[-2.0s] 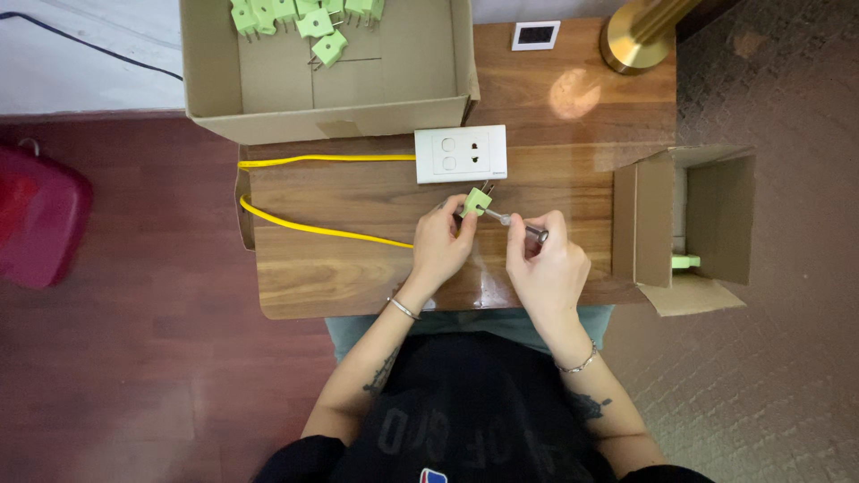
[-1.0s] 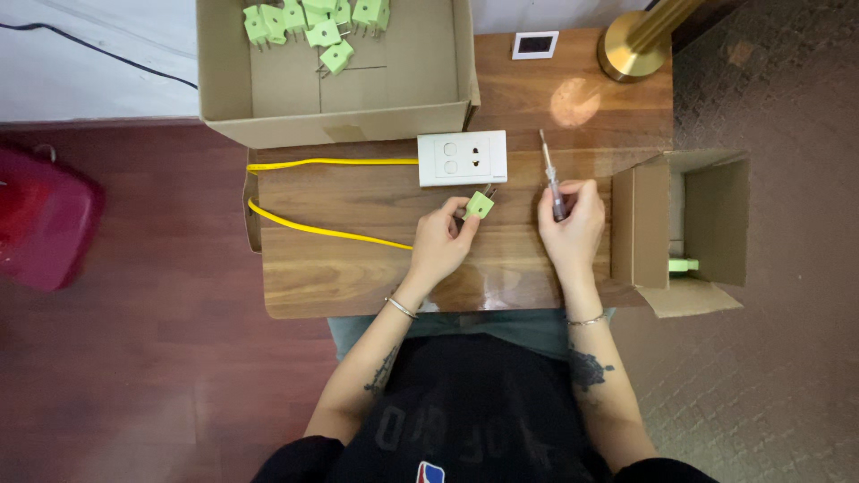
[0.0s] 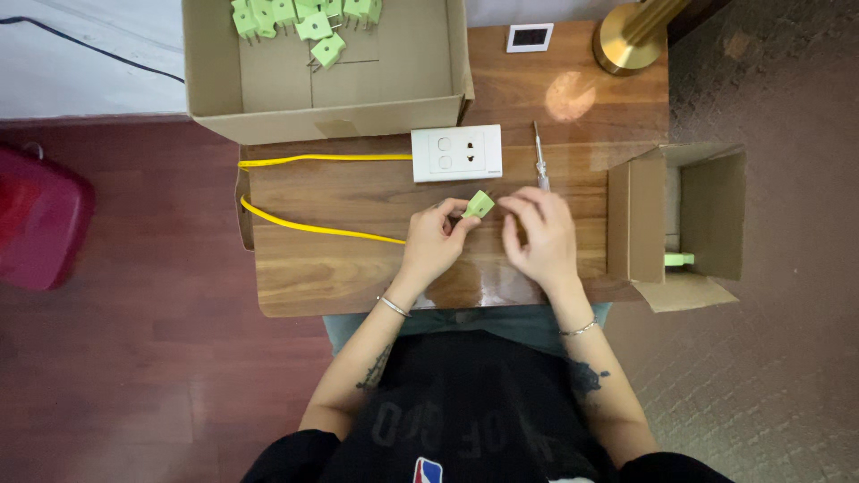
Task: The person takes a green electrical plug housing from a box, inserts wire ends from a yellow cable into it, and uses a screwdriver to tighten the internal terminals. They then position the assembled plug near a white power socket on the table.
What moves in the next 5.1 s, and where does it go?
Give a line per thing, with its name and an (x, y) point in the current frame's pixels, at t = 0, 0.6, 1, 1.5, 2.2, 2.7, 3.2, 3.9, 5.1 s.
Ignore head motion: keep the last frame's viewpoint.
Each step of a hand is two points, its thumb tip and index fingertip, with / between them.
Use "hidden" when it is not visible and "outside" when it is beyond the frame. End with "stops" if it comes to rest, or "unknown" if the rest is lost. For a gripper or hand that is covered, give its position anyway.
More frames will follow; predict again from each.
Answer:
green electrical plug: (479, 204) (493, 184) (494, 136) (479, 145) stops
yellow cable: (325, 231) (364, 205) (369, 160) (364, 165) stops
left hand: (476, 220)/(472, 210) (474, 218)/(479, 209) (444, 183)/(444, 169) (460, 169)/(433, 142) (462, 171)/(444, 136) (457, 166)/(445, 141) (456, 167)/(444, 144) (444, 161)/(427, 153) (436, 157)/(421, 158)
right hand: (509, 216)/(502, 204) (498, 186)/(491, 173) (480, 143)/(489, 128) (465, 157)/(477, 134) stops

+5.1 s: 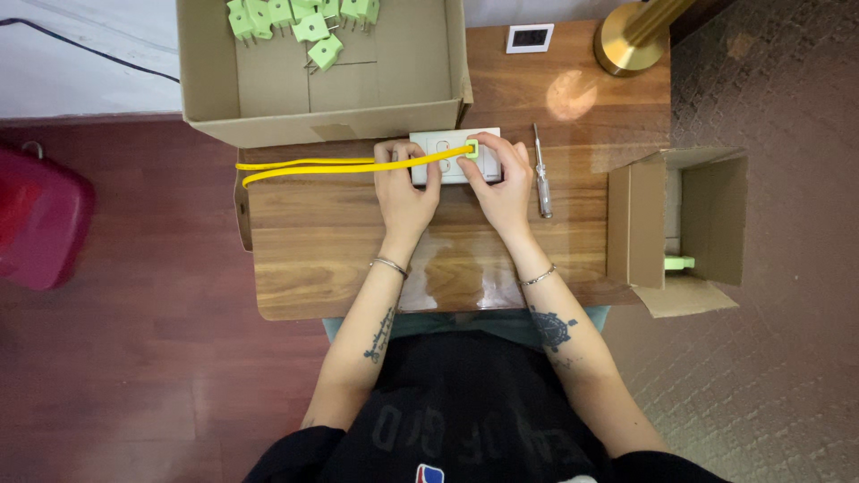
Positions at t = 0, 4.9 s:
left hand: (434, 161)/(419, 163) (470, 178)/(446, 138)

